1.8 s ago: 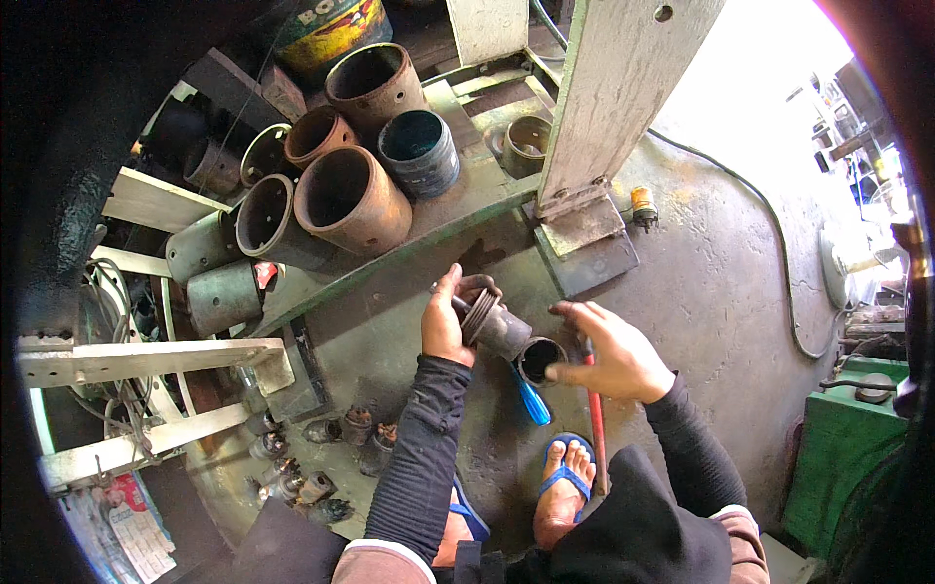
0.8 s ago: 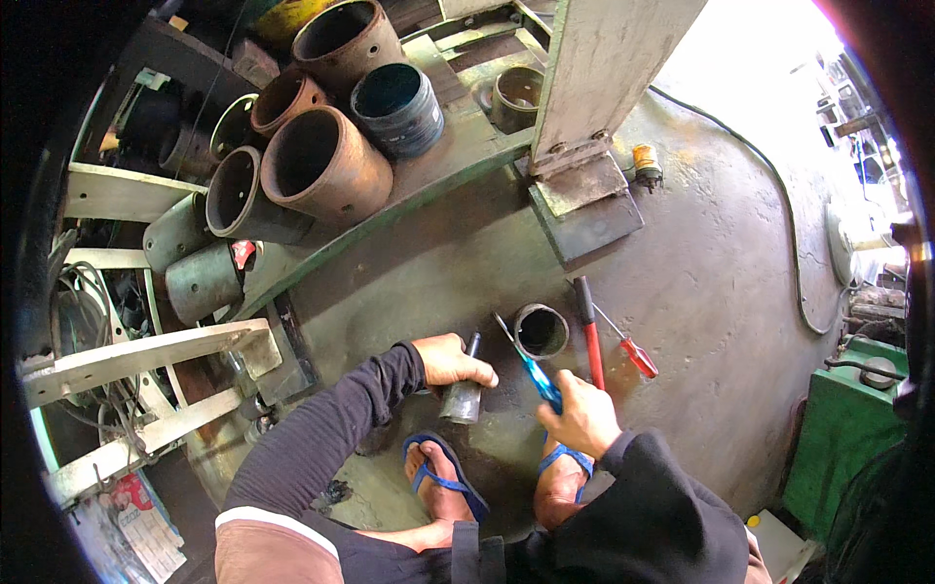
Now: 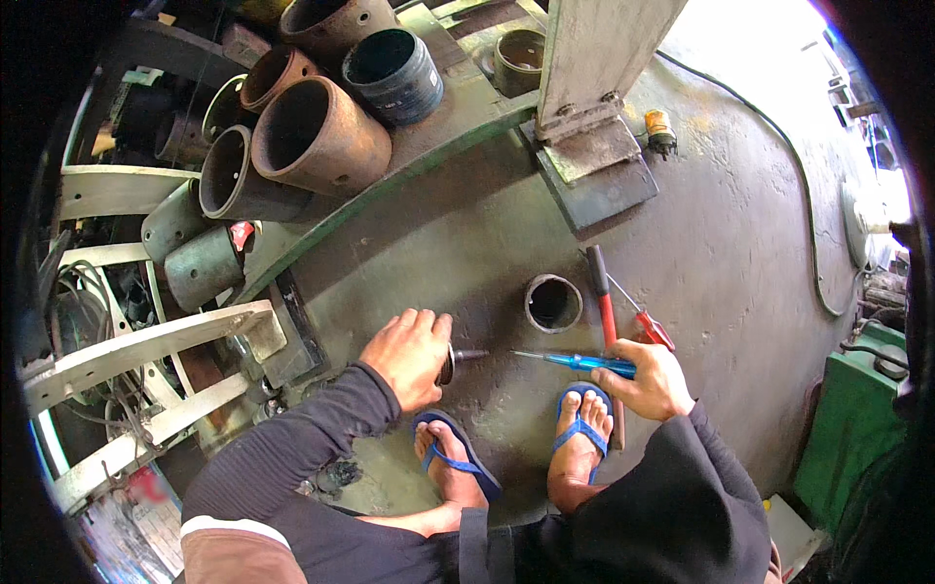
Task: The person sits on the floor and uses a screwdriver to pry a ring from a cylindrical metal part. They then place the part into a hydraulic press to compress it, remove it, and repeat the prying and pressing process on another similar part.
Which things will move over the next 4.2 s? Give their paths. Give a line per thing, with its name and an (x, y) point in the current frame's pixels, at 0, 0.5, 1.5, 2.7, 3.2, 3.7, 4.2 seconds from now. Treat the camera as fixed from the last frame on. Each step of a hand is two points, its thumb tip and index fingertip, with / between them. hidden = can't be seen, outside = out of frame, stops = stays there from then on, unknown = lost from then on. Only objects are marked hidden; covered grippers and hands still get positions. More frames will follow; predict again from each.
blue-handled screwdriver: (587, 362) (560, 351) (563, 292) (595, 204) (603, 173) (616, 182) (610, 199)
grooved metal pulley ring: (444, 365) (439, 345) (468, 336) (500, 259) (511, 255) (510, 243) (507, 238)
grey cylindrical solenoid housing: (422, 398) (380, 415) (380, 415) (380, 415) hidden hidden hidden
left hand: (432, 385)/(441, 326) (445, 388)/(457, 301) (474, 366)/(482, 283) (512, 290)/(509, 218) (524, 283)/(516, 212) (528, 275)/(515, 208) (530, 268)/(513, 200)
right hand: (598, 374)/(612, 358) (584, 371)/(590, 341) (608, 276)/(613, 262) (602, 191)/(615, 132) (604, 184)/(605, 124) (633, 181)/(643, 143) (633, 190)/(645, 157)

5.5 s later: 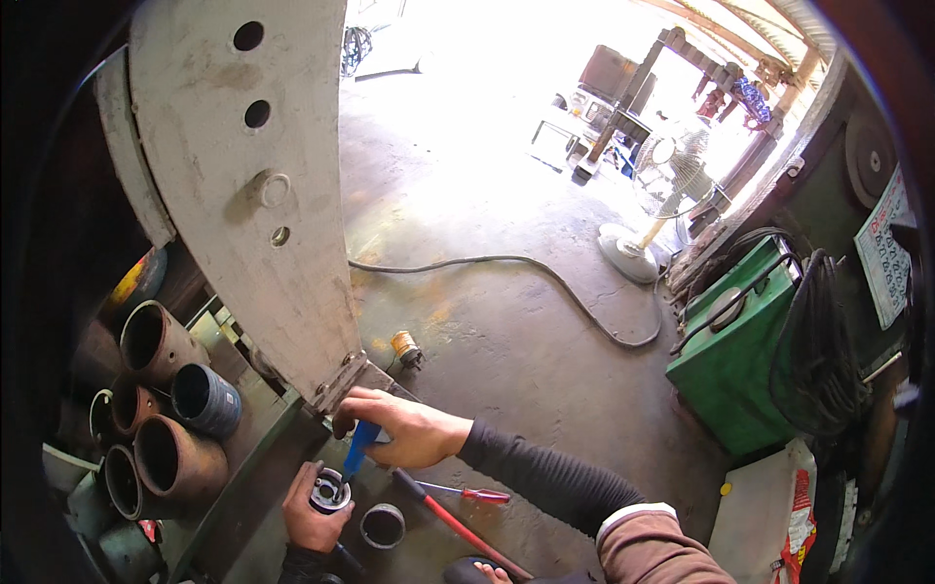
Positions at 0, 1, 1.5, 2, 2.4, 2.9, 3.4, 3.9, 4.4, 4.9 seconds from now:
blue-handled screwdriver: (358, 447) (356, 436) (361, 440) (368, 444) (362, 423) (357, 426) (351, 436) (353, 424) (360, 413) outside
grooved metal pulley ring: (330, 492) (334, 481) (339, 477) (335, 482) (335, 482) (339, 479) (339, 481) (344, 474) (314, 467) (213, 556)
left hand: (351, 509)/(320, 468) (359, 494)/(322, 450) (362, 493)/(324, 447) (358, 496)/(321, 450) (360, 496)/(321, 454) (363, 491)/(324, 451) (363, 494)/(323, 453) (368, 487)/(328, 447) (342, 482)/(313, 460) (241, 564)/(217, 548)
right hand: (359, 454)/(342, 414) (367, 438)/(345, 400) (372, 442)/(336, 405) (374, 426)/(350, 389) (368, 424)/(360, 396) (362, 425)/(359, 398) (364, 426)/(345, 394) (361, 415)/(340, 385) (375, 365)/(378, 353) outside

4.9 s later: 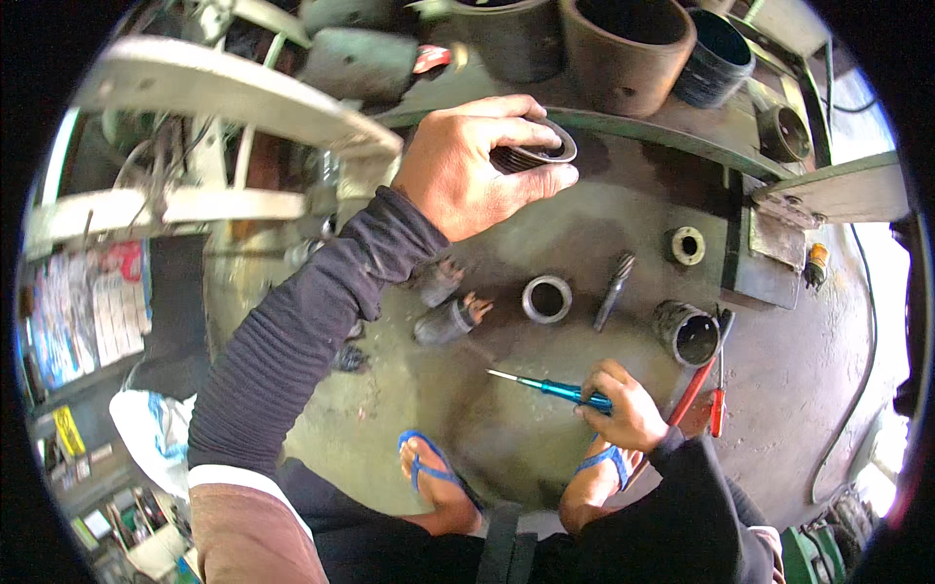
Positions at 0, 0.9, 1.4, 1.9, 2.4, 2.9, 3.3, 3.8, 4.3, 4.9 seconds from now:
grooved metal pulley ring: (535, 147) (386, 433) (377, 408) (349, 383) (417, 254) (532, 281) (525, 291) (544, 304) (563, 354) (555, 341)
rusty cylindrical solenoid housing: hidden (296, 351) (303, 332) (243, 344) (506, 356) (572, 332) (565, 337) (579, 352) hidden hidden
left hand: (563, 191)/(553, 148) (398, 452)/(394, 433) (382, 410)/(380, 403) (340, 364)/(356, 366) (348, 233)/(413, 219) (506, 317)/(514, 264) (485, 336)/(505, 271) (533, 373)/(537, 287) (619, 480)/(526, 214) (603, 365)/(582, 302)
right hand: (585, 414)/(588, 396) (418, 322)/(410, 309) (326, 348)/(314, 334) (258, 303)/(295, 294) (606, 349)/(560, 296) (635, 329)/(585, 285) (633, 330)/(572, 294) (635, 342)/(578, 305) (653, 355)/(594, 285) (614, 329)/(570, 283)

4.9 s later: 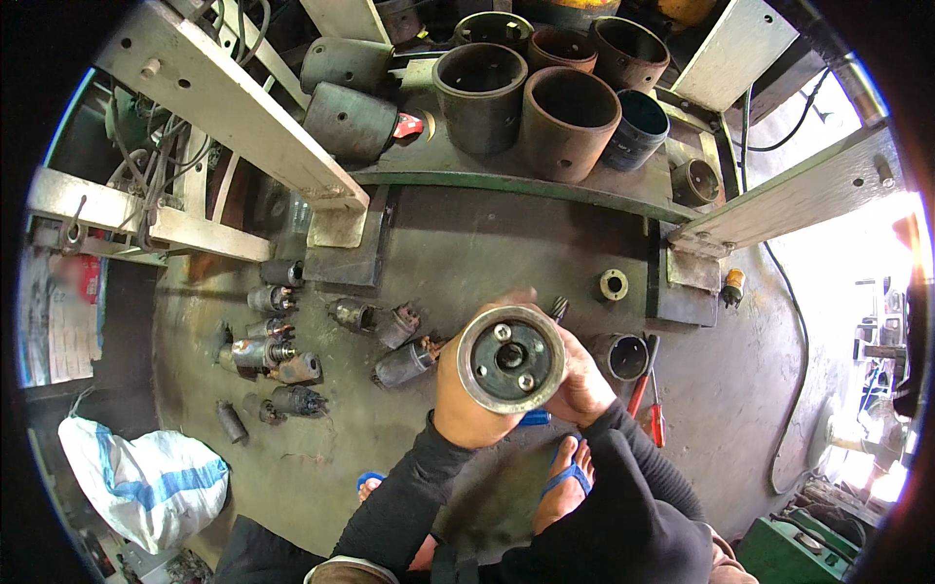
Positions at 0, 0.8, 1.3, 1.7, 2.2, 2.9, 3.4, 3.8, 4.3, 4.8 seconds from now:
blue-handled screwdriver: (533, 419) (708, 334) (621, 331) (603, 342) (576, 334) (587, 318) (575, 333) (652, 380) (640, 374) (606, 415)
grooved metal pulley ring: (511, 359) (500, 350) (524, 350) (526, 349) (530, 351) (545, 356) (546, 354) (528, 350) stops
left hand: (553, 376)/(532, 325) (526, 365)/(490, 297) (541, 364)/(511, 301) (547, 366)/(515, 304) (548, 364)/(534, 321) (567, 378)/(532, 313) (565, 374)/(528, 312) (541, 363)/(509, 310) stops
right hand: (558, 346)/(516, 318) (777, 359)/(817, 246) (677, 341)/(750, 225) (621, 380)/(681, 228) (582, 386)/(608, 209) (568, 352)/(623, 164) (535, 376)/(605, 167) (650, 411)/(833, 195) (629, 398)/(787, 228) (608, 461)/(778, 299)

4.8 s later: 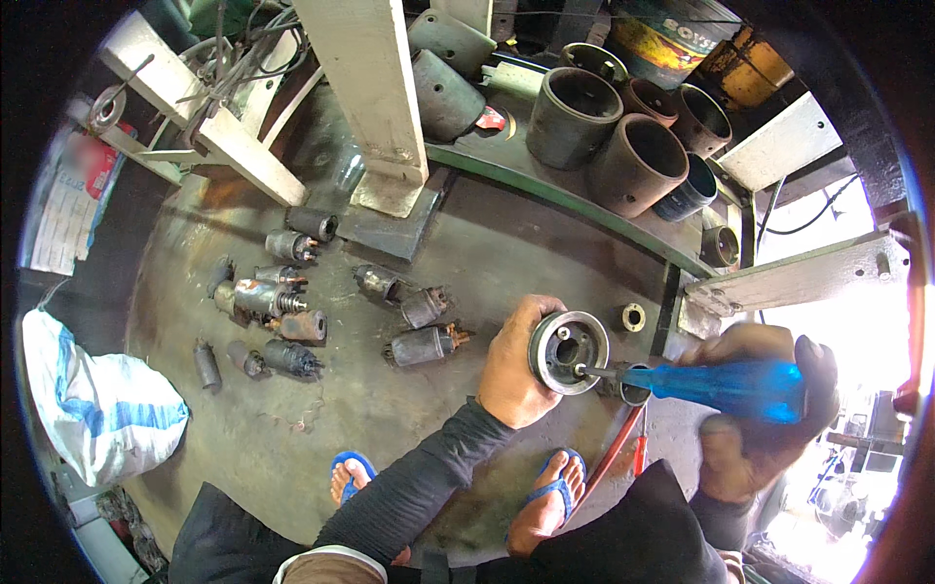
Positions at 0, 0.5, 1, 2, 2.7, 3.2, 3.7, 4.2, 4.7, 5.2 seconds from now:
blue-handled screwdriver: (704, 384) (701, 385) (711, 379) (664, 390) (650, 354) (637, 352) (612, 369) (610, 382) (613, 375) (599, 389)
grooved metal pulley ring: (570, 352) (567, 352) (572, 350) (600, 355) (553, 345) (535, 339) (523, 341) (507, 346) stops
left hand: (572, 368)/(556, 312) (570, 366)/(553, 312) (581, 366)/(563, 313) (601, 369)/(580, 319) (556, 353)/(535, 315) (537, 348)/(516, 312) (523, 349)/(509, 311) (513, 355)/(504, 315) stops
right hand: (698, 424)/(815, 315) (711, 413)/(775, 291) (669, 394)/(747, 271) (690, 424)/(735, 268) (699, 363)/(708, 297) (690, 348)/(686, 293) (685, 366)/(672, 324) (661, 396)/(653, 340) (658, 386)/(657, 335) (645, 400)/(640, 378)

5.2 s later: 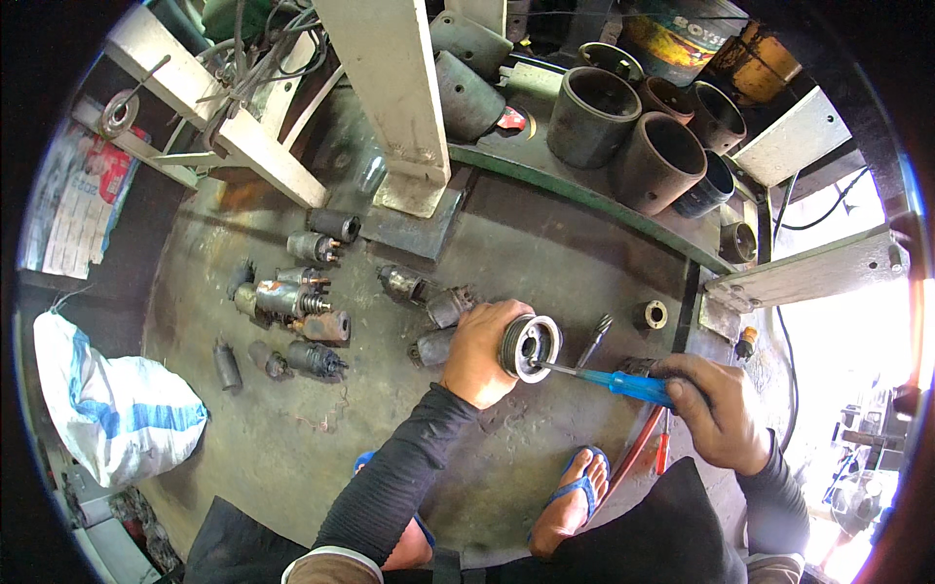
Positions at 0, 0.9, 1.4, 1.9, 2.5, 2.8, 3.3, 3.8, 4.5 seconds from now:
blue-handled screwdriver: (625, 384) (638, 352) (652, 350) (654, 351) (645, 346) (642, 347) (656, 346) (646, 350) (655, 348)
right hand: (671, 394)/(665, 372) (692, 364)/(687, 345) (692, 374)/(686, 328) (706, 354)/(703, 305) (703, 346)/(700, 311) (692, 363)/(688, 307) (706, 343)/(699, 303) (695, 342)/(690, 307) (702, 343)/(695, 312)

